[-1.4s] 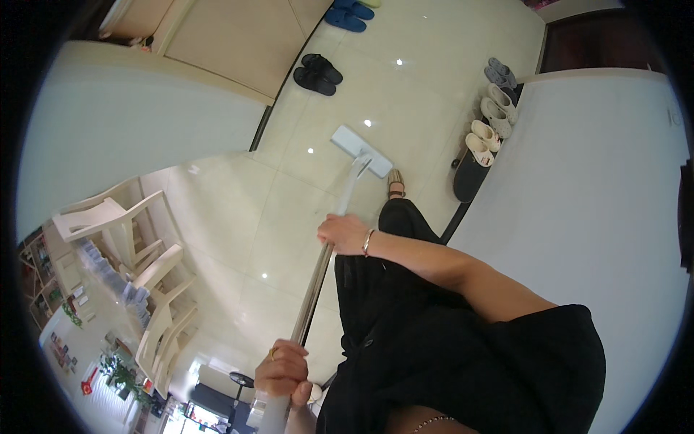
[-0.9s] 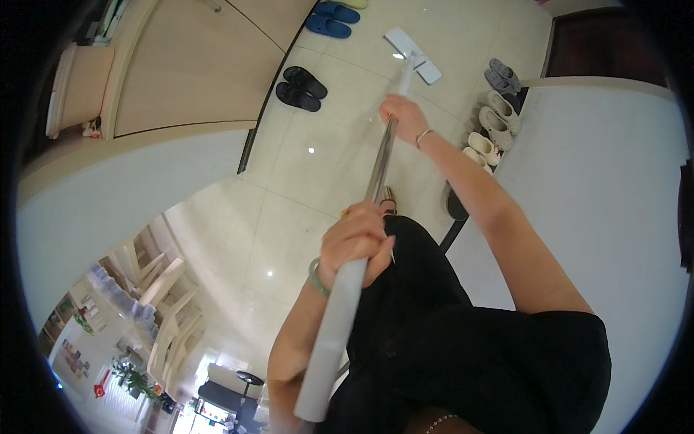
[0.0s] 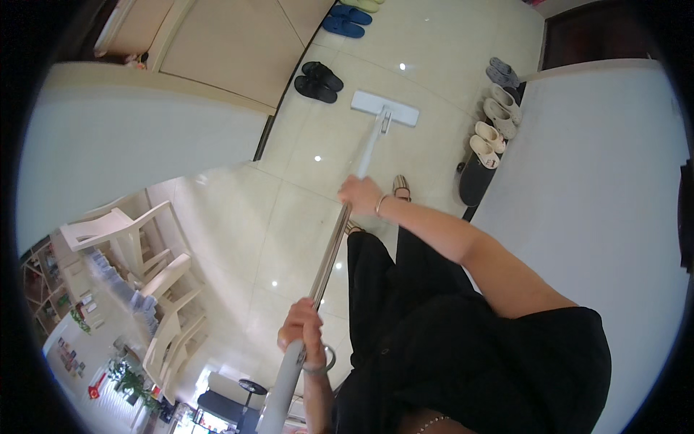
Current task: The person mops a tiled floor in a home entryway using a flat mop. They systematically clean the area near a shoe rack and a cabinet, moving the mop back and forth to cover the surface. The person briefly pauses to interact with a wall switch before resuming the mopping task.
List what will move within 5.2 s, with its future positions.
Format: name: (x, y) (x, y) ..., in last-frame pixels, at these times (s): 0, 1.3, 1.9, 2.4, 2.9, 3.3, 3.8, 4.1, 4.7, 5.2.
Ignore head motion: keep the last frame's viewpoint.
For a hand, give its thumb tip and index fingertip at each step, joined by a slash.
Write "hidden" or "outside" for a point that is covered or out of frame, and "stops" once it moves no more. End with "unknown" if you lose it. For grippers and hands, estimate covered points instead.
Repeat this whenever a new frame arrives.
flat mop with long handle: (339, 230) (427, 148) (349, 284) (313, 318) (411, 209) (498, 123) (519, 84) (529, 60) (629, 52) (643, 74)
left hand: (308, 318)/(310, 335) (434, 187)/(430, 201) (323, 367)/(320, 380) (310, 430)/(301, 425) (429, 318)/(403, 324) (548, 167)/(546, 170) (589, 114)/(585, 107) (616, 75)/(609, 66) unknown
right hand: (349, 205)/(347, 203) (428, 127)/(427, 126) (353, 250)/(352, 248) (309, 296)/(309, 293) (396, 191)/(395, 190) (466, 102)/(471, 106) (477, 74)/(479, 77) (502, 60)/(502, 57) unknown

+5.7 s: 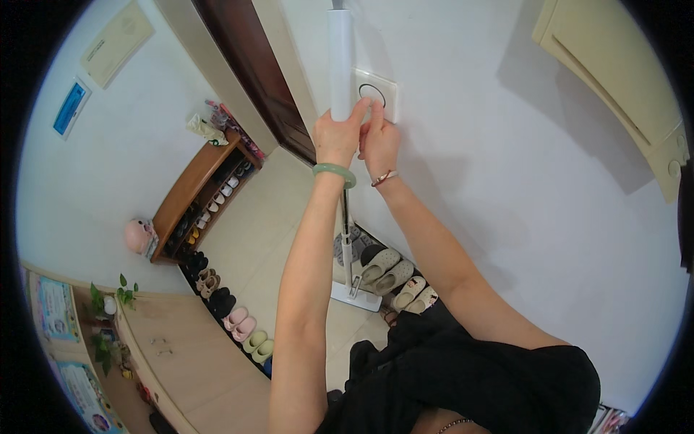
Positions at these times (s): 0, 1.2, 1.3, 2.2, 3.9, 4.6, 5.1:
flat mop with long handle: (345, 204) (316, 242) (314, 276) outside outside outside outside
left hand: (364, 100)/(352, 124) (311, 162)/(304, 188) (289, 210)/(286, 234) outside unknown
right hand: (378, 100)/(358, 136) (327, 244)/(317, 233) (322, 281)/(316, 271) outside/(390, 431) outside outside outside

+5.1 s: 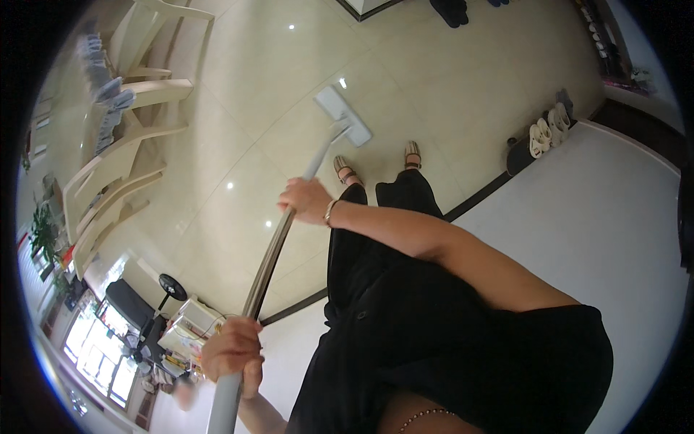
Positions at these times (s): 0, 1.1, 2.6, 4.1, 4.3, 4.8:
flat mop with long handle: (280, 237) (420, 133) (477, 144) (415, 237) (458, 223) (469, 239)
left hand: (265, 361)/(255, 359) (439, 190)/(431, 195) (495, 178)/(494, 187) (421, 335)/(403, 331) (470, 278)/(462, 282) (485, 285)/(482, 290)
right hand: (283, 210)/(288, 210) (416, 100)/(420, 101) (470, 126)/(470, 128) (402, 203)/(400, 201) (452, 192)/(449, 190) (464, 204)/(466, 204)

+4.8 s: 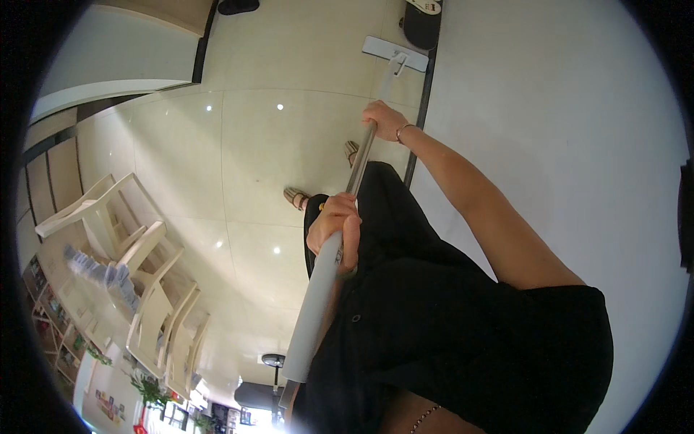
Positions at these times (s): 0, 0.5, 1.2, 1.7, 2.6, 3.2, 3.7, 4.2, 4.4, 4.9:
flat mop with long handle: (361, 163) (310, 238) (198, 303) (209, 313) (229, 201) (191, 319) (175, 298) (170, 144) (170, 145) (162, 280)
left hand: (353, 215)/(354, 225) (284, 307)/(279, 313) (185, 381)/(182, 380) (222, 372)/(216, 377) (206, 270)/(202, 280) (189, 380)/(188, 385) (158, 365)/(163, 367) (133, 195)/(130, 208) (133, 198)/(130, 210) (150, 343)/(150, 349)
right hand: (367, 126)/(369, 125) (333, 196)/(333, 195) (215, 263)/(219, 264) (213, 283)/(221, 276) (246, 151)/(252, 148) (206, 287)/(209, 285) (199, 262)/(201, 260) (201, 110)/(201, 107) (201, 110)/(202, 108) (186, 245)/(183, 245)

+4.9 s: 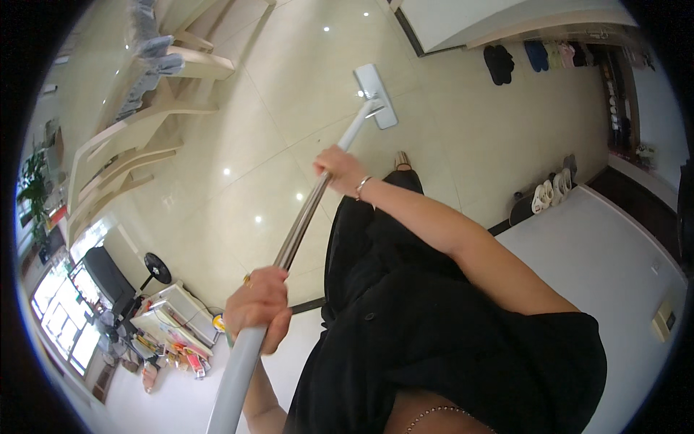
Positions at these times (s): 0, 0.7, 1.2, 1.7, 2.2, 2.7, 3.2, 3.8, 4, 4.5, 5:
flat mop with long handle: (311, 203) (296, 218) (409, 137) (374, 38) outside outside outside outside outside outside outside
left hand: (291, 310)/(279, 317) (284, 330)/(268, 329) (425, 179)/(413, 181) (428, 7)/outside outside outside unknown
right hand: (322, 174)/(321, 172) (311, 185)/(313, 184) (409, 123)/(413, 125) (367, 51)/(369, 50) outside outside outside outside outside outside outside

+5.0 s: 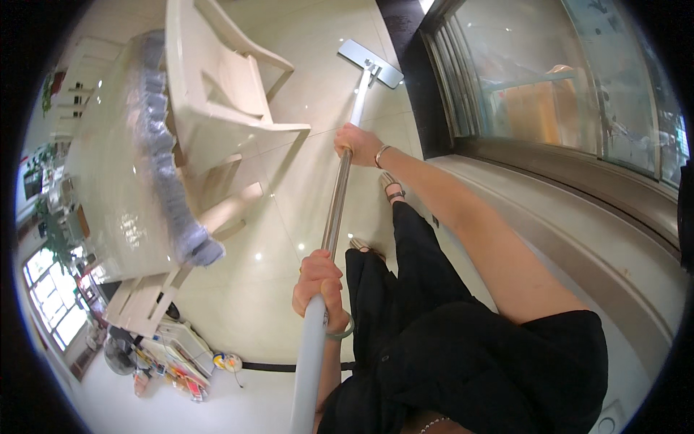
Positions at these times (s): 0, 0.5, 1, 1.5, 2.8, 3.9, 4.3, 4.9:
flat mop with long handle: (339, 190) (325, 334) (332, 252) (362, 118) (319, 343) (314, 174) (326, 255) (311, 372)
left hand: (330, 277)/(330, 283) (308, 414)/(311, 418) (313, 347)/(315, 352) (360, 162)/(361, 170) (315, 422)/(313, 426) (288, 253)/(294, 263) (314, 340)/(319, 345) (301, 433)/outside
right hand: (344, 153)/(343, 154) (334, 293)/(333, 292) (342, 210)/(338, 210) (363, 90)/(359, 88) (322, 299)/(323, 301) (326, 137)/(322, 137) (332, 203)/(333, 202) (318, 323)/(318, 322)

